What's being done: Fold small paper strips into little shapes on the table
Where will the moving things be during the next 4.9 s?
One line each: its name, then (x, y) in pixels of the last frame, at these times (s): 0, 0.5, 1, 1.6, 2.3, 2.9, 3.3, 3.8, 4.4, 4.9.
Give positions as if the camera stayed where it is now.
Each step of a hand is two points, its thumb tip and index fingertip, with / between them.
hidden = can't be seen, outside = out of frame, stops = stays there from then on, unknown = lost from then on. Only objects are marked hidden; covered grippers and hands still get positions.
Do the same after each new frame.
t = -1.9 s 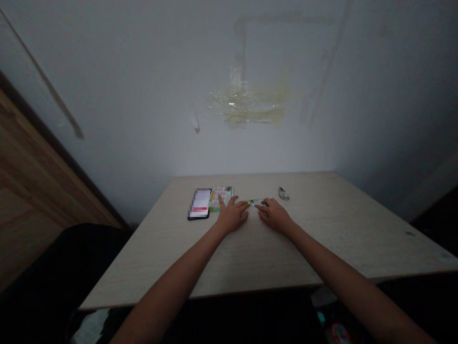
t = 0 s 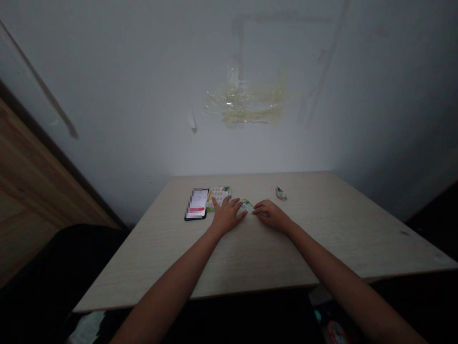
left hand: (246, 212)/(246, 204) (246, 217)/(246, 205) (245, 216)/(246, 201) (243, 213)/(242, 210) (242, 212)/(243, 210) (242, 213)/(244, 212) (243, 212)/(244, 213) (244, 213)/(244, 212) (244, 212)/(244, 211) (241, 211)/(240, 213)
right hand: (259, 215)/(252, 214) (260, 213)/(250, 206) (258, 214)/(249, 207) (258, 213)/(252, 205) (258, 213)/(254, 207) (258, 212)/(255, 210) stops

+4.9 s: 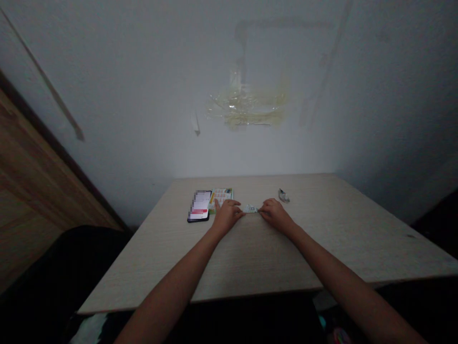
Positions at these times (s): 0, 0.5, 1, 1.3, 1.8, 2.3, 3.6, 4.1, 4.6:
left hand: (244, 213)/(243, 215) (243, 210)/(242, 212) (243, 210)/(242, 211) (244, 209)/(242, 210) (244, 210)/(241, 210) (247, 215)/(253, 213) (251, 218)/(253, 215) stops

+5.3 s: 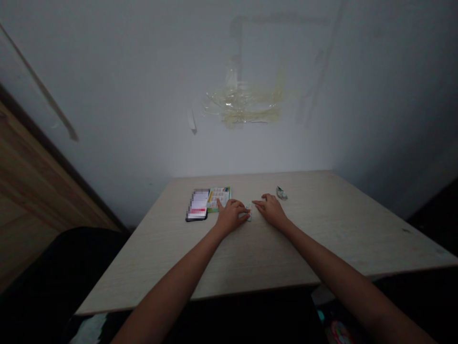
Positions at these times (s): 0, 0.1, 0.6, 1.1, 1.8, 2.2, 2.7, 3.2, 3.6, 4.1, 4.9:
right hand: (257, 205)/(254, 201) (257, 206)/(254, 200) (256, 208)/(255, 207) (253, 210)/(255, 206) (253, 215)/(255, 207) (253, 220)/(255, 208) (255, 212)/(255, 207) (253, 218)/(255, 207) (254, 219)/(254, 208) (258, 212)/(255, 212) (258, 211)/(254, 209)

